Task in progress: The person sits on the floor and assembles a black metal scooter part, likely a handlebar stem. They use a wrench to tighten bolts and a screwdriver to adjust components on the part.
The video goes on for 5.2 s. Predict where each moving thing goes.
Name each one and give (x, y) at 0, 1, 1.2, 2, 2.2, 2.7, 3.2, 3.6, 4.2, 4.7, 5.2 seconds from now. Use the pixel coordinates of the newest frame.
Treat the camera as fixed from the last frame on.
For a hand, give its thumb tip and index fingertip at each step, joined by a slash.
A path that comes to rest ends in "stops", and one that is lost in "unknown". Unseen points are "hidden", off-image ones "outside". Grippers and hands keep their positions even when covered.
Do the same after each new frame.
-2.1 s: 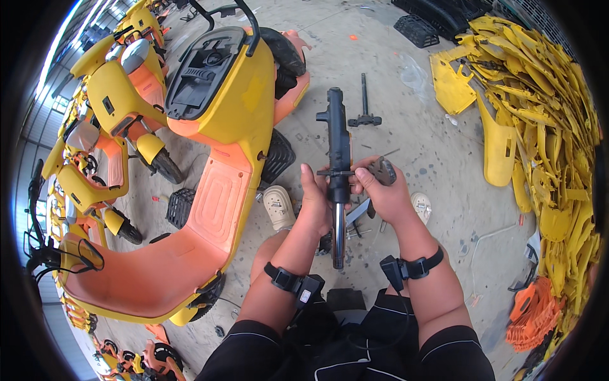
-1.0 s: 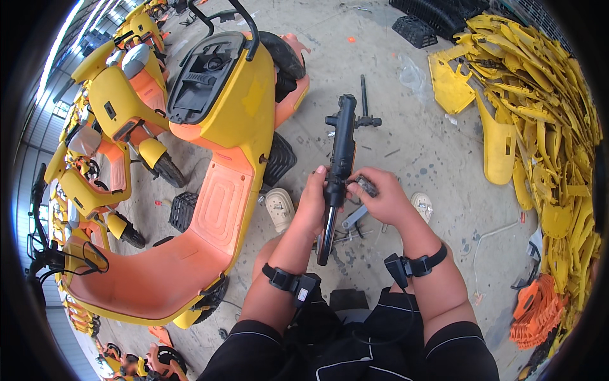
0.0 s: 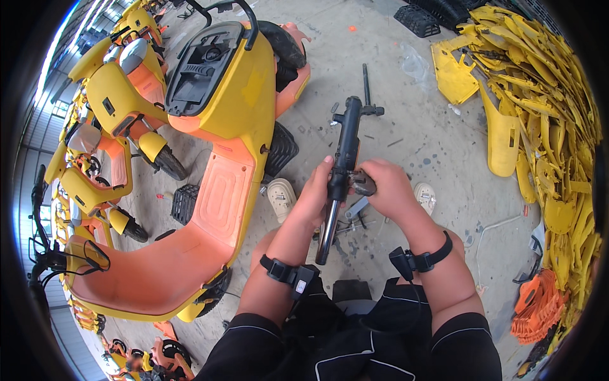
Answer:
black fork shock absorber with chrome tube: (340, 178) (346, 183) (346, 180) (339, 168) (341, 167) (344, 182) (341, 197) (340, 200) (337, 191) (335, 174) (334, 166)
ratchet wrench: (364, 184) (378, 176) (374, 173) (373, 154) (372, 152) (376, 170) (370, 185) (366, 186) (366, 177) (352, 157) (352, 143)
thin screwdriver bit: (354, 171) (363, 176) (358, 172) (356, 154) (356, 155) (355, 166) (354, 177) (353, 186) hidden hidden hidden
left hand: (325, 157)/(349, 173) (331, 159)/(357, 176) (330, 158)/(353, 172) (327, 141)/(346, 156) (330, 140)/(339, 155) (338, 154)/(336, 171) (340, 172)/(334, 187) (337, 175)/(340, 187) (332, 167)/(346, 178) (326, 145)/(345, 164) (320, 136)/(343, 154)
right hand: (355, 182)/(359, 174) (361, 183)/(374, 175) (358, 179)/(368, 173) (357, 159)/(362, 151) (354, 161)/(362, 155) (361, 176)/(359, 170) (355, 192)/(364, 181) (356, 195)/(363, 183) (356, 186)/(356, 178) (350, 167)/(354, 157) (350, 154)/(352, 147)

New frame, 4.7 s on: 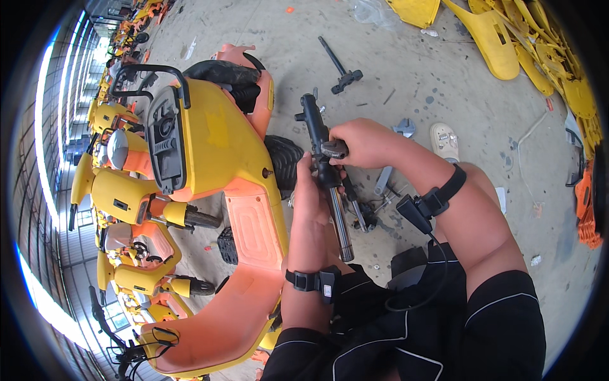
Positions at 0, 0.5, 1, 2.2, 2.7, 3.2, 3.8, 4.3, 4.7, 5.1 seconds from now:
black fork shock absorber with chrome tube: (327, 175) (321, 168) (326, 181) (339, 176) (340, 185) (339, 185) (336, 168) (328, 160) (326, 163) (323, 183)
ratchet wrench: (335, 150) (328, 136) (338, 146) (375, 154) (356, 155) (347, 158) (364, 142) (346, 130) (344, 140) (333, 164)
thin screwdriver bit: hidden hidden hidden (350, 158) hidden hidden (347, 149) (332, 134) hidden hidden
left hand: (303, 153)/(333, 159) (292, 148)/(326, 151) (293, 164)/(331, 164) (320, 164)/(345, 171) (317, 163)/(344, 167) (315, 164)/(344, 170) (317, 150)/(338, 154) (301, 140)/(331, 141) (303, 145)/(329, 148) (299, 167)/(329, 168)
right hand: (337, 163)/(338, 148) (330, 149)/(330, 139) (331, 159)/(341, 154) (352, 165)/(356, 164) (349, 168)/(356, 156) (343, 171)/(361, 159) (353, 151)/(357, 145) (336, 137)/(340, 127) (342, 146)/(343, 138) (334, 171)/(341, 162)

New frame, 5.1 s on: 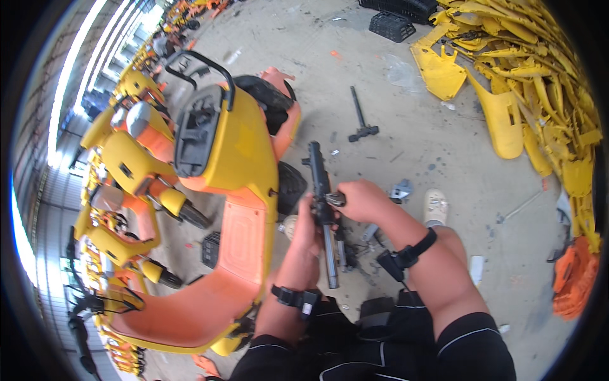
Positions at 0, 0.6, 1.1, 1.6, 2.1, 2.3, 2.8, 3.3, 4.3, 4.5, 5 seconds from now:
black fork shock absorber with chrome tube: (324, 212) (335, 219) (324, 219) (329, 217) (337, 215) (341, 219) (336, 224) (339, 223) (333, 214) stops
ratchet wrench: (336, 199) (367, 197) (355, 201) (355, 200) (360, 200) (364, 204) (353, 210) (357, 211) (356, 197) (357, 195) (357, 202)
left hand: (308, 194)/(332, 201) (326, 201)/(331, 211) (317, 201)/(320, 207) (324, 199)/(324, 203) (330, 197)/(330, 202) (336, 201)/(339, 206) (327, 208)/(333, 212) (331, 207)/(336, 210) (326, 195)/(335, 202) (325, 195)/(336, 202) (320, 196)/(339, 201)
right hand: (335, 205)/(343, 199) (353, 205)/(355, 201) (343, 209)/(342, 202) (348, 211)/(349, 201) (353, 211)/(354, 197) (358, 215)/(360, 203) (350, 221)/(353, 206) (354, 219)/(356, 206) (351, 205)/(353, 196) (353, 203)/(354, 193) (350, 206)/(353, 198)

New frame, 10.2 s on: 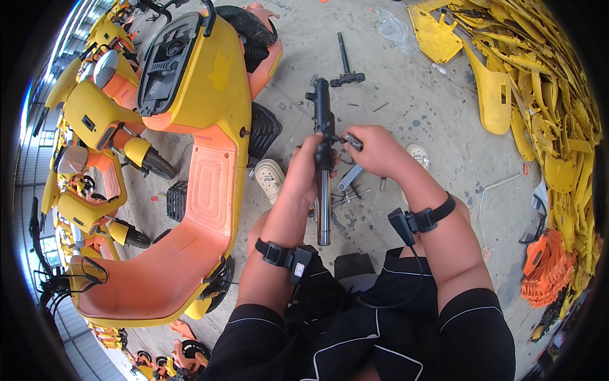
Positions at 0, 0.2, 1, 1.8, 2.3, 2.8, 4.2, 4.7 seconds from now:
black fork shock absorber with chrome tube: (324, 159) (325, 159) (328, 159) (329, 159) (326, 159) (315, 149) stops
ratchet wrench: (354, 142) (355, 137) (356, 141) (355, 141) (373, 125) (377, 214) hidden hidden
thin screwdriver bit: (341, 140) (342, 140) (342, 141) (342, 141) (348, 141) (336, 126) (338, 138) (339, 141)
right hand: (345, 149)/(352, 143) (349, 145)/(354, 136) (347, 149)/(351, 140) (347, 151)/(352, 140) (349, 128)/(359, 122) (380, 202)/(377, 199) (349, 127)/(350, 155) (341, 129)/(342, 148)

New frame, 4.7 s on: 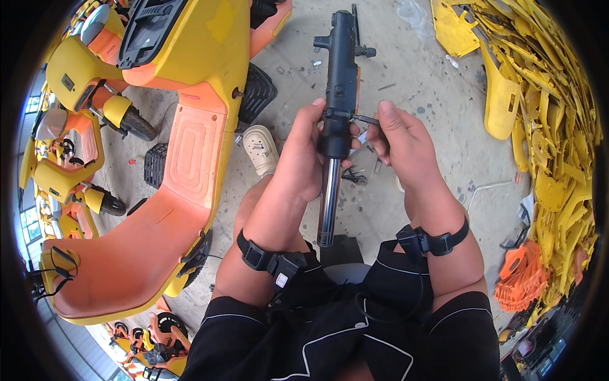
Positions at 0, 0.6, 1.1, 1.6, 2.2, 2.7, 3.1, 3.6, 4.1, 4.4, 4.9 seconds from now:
black fork shock absorber with chrome tube: (337, 127) (340, 126) (341, 130) (345, 130) (342, 131) (342, 131) (346, 131) (349, 135) (344, 135) stops
left hand: (313, 97)/(352, 117) (317, 98)/(354, 118) (319, 99)/(356, 119) (322, 99)/(356, 117) (320, 101)/(353, 116) (322, 102)/(352, 113) (327, 104)/(357, 116) (331, 109)/(359, 119) (326, 108)/(355, 119) (326, 108)/(355, 118) (322, 105)/(353, 117)
right hand: (374, 107)/(368, 129) (383, 101)/(372, 133) (378, 112)/(370, 116) (383, 109)/(373, 123) (376, 107)/(370, 124) (379, 102)/(370, 113) (381, 101)/(375, 114) (380, 104)/(379, 113) (375, 109)/(379, 106) (377, 104)/(379, 100) (375, 105)/(381, 99)

